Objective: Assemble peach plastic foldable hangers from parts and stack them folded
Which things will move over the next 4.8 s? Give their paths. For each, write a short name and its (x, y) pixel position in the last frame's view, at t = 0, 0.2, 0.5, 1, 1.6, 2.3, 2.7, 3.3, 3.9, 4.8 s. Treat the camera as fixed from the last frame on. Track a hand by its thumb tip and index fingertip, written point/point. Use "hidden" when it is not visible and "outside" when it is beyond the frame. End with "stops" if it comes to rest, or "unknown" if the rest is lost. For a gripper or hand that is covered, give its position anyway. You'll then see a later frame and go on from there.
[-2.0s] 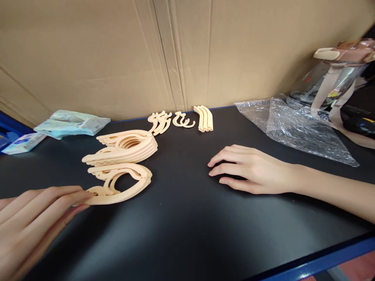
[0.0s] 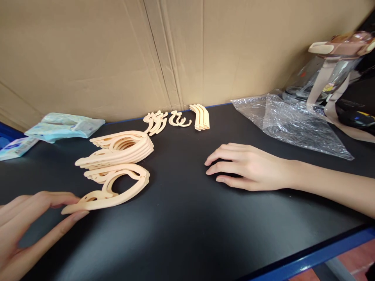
notched peach hanger extension: hidden hidden hidden hidden hidden hidden hidden (178, 139) (195, 182) (199, 183)
notched peach hanger extension: hidden hidden hidden hidden hidden hidden hidden (183, 146) (201, 184) (204, 185)
right hand: (218, 179)/(209, 176) (219, 179)/(210, 176) (218, 178)/(209, 176) (217, 179)/(209, 176) (205, 155)/(200, 155) (159, 123)/(159, 128) (158, 125)/(164, 127) (183, 147)/(189, 146) (214, 205)/(206, 200) (214, 186)/(202, 177)

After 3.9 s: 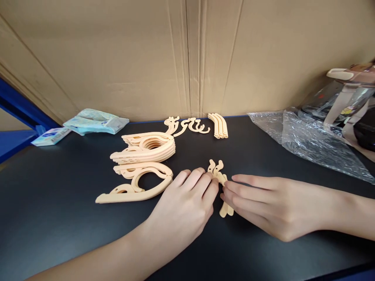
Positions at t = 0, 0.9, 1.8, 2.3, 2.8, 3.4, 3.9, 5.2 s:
peach hanger hook: hidden hidden hidden hidden hidden hidden (204, 128) (233, 198)
left hand: (210, 192)/(215, 182) (211, 192)/(221, 178) (206, 194)/(230, 185) (205, 194)/(228, 186) (207, 194)/(227, 186) (209, 189)/(218, 188) (205, 185)/(207, 180) (207, 187)/(208, 179)
right hand: (243, 209)/(229, 205) (239, 192)/(226, 182) (240, 189)/(228, 179) (243, 190)/(230, 181) (242, 190)/(227, 180) (245, 180)/(234, 171) (210, 127)/(209, 127) (254, 208)/(263, 218)

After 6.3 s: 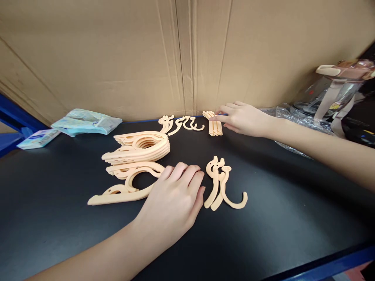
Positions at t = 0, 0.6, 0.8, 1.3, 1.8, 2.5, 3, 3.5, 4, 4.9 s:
notched peach hanger extension: (216, 182) (216, 182) (216, 182) (216, 182) (216, 182) (216, 182) (216, 182) (216, 182) (214, 168) (213, 174)
notched peach hanger extension: (222, 183) (222, 183) (222, 183) (222, 183) (222, 183) (222, 183) (222, 183) (222, 183) (222, 183) (226, 195)
peach hanger hook: (226, 195) (226, 195) (226, 195) (226, 195) (226, 195) (226, 195) (226, 195) (226, 195) (226, 194) (244, 170)
grooved peach hanger arm: hidden hidden hidden (222, 122) (225, 116) (213, 148) stops
grooved peach hanger arm: hidden hidden hidden (225, 120) (228, 113) (213, 143) stops
left hand: (200, 184)/(202, 177) (201, 184)/(202, 178) (200, 184)/(202, 178) (201, 184)/(202, 177) (201, 184)/(203, 177) (201, 184)/(203, 176) (201, 184)/(202, 176) (202, 184)/(203, 176) (220, 200)/(222, 179) (234, 226)/(227, 191)
right hand: (224, 122)/(211, 120) (224, 122)/(211, 125) (221, 118)/(217, 115) (219, 121)/(219, 115) (228, 117)/(227, 106) (221, 150)/(213, 140) (221, 151)/(213, 143) (222, 153)/(215, 147) (228, 167)/(230, 171) (232, 160)/(231, 165)

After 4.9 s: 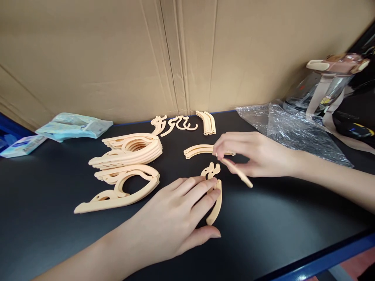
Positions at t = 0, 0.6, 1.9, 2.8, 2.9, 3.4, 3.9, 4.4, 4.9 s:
notched peach hanger extension: (206, 175) (209, 176) (216, 204) stops
notched peach hanger extension: (219, 196) (221, 197) (225, 202) stops
peach hanger hook: (236, 170) (221, 139) (203, 150) (208, 154) (207, 159) (203, 167) (215, 127) (211, 140) (210, 148)
grooved peach hanger arm: (205, 151) (205, 151) (205, 161) (224, 190) (226, 202) (209, 226) (187, 213) (204, 201) (205, 201)
left hand: (225, 228)/(220, 192) (221, 227)/(218, 198) (201, 191)/(196, 167) (182, 181)/(179, 169) (186, 179)/(183, 178) (202, 183)/(196, 188) (201, 179)/(206, 181) (211, 200)/(211, 203) (214, 198)/(214, 203)
right hand: (223, 160)/(223, 165) (215, 153)/(216, 153) (210, 163)/(215, 167) (207, 184)/(206, 191) (205, 192)/(204, 200) (203, 199)/(208, 208) (213, 149)/(211, 149) (210, 156)/(207, 157) (209, 166)/(196, 149)

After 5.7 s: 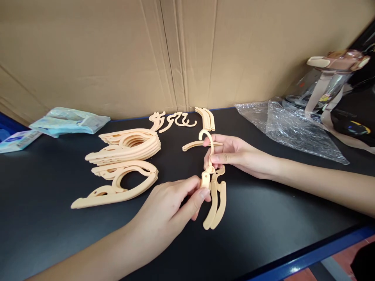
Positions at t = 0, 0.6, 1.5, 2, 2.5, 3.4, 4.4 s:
peach hanger hook: (210, 143) (209, 144) (206, 150) (206, 157) (207, 155) (205, 153) (206, 147)
left hand: (207, 188)/(201, 212) (207, 188)/(198, 213) (209, 185)/(196, 210) (207, 193)/(192, 216) (200, 188)/(192, 208) (204, 189)/(191, 210) (203, 191)/(192, 204)
right hand: (208, 161)/(204, 149) (207, 160)/(192, 144) (205, 163)/(197, 154) (208, 173)/(194, 159) (206, 166)/(193, 155) (206, 170)/(200, 157) (205, 155)/(202, 156)

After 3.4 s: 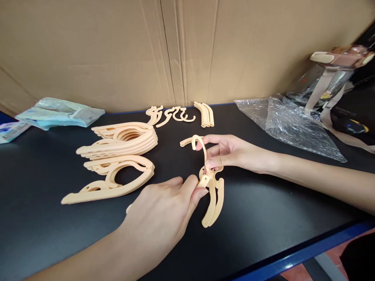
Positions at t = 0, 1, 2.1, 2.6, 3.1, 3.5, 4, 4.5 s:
peach hanger hook: (203, 148) (204, 142) (205, 143) (207, 138) (204, 144) (206, 144) (205, 144) (189, 144)
grooved peach hanger arm: (200, 185) (199, 184) (201, 183) (194, 179) (201, 185) (201, 185) (198, 186) (185, 183)
left hand: (201, 186)/(187, 206) (200, 187)/(188, 200) (204, 184)/(194, 197) (198, 184)/(188, 195) (205, 188)/(195, 199) (206, 185)/(194, 196) (195, 186)/(192, 197) (199, 180)/(199, 164)
right hand: (203, 166)/(198, 153) (202, 150)/(200, 151) (200, 152)/(203, 156) (203, 147)/(204, 149) (201, 154)/(206, 156) (200, 158)/(207, 156) (198, 160)/(208, 158) (208, 144)/(197, 140)

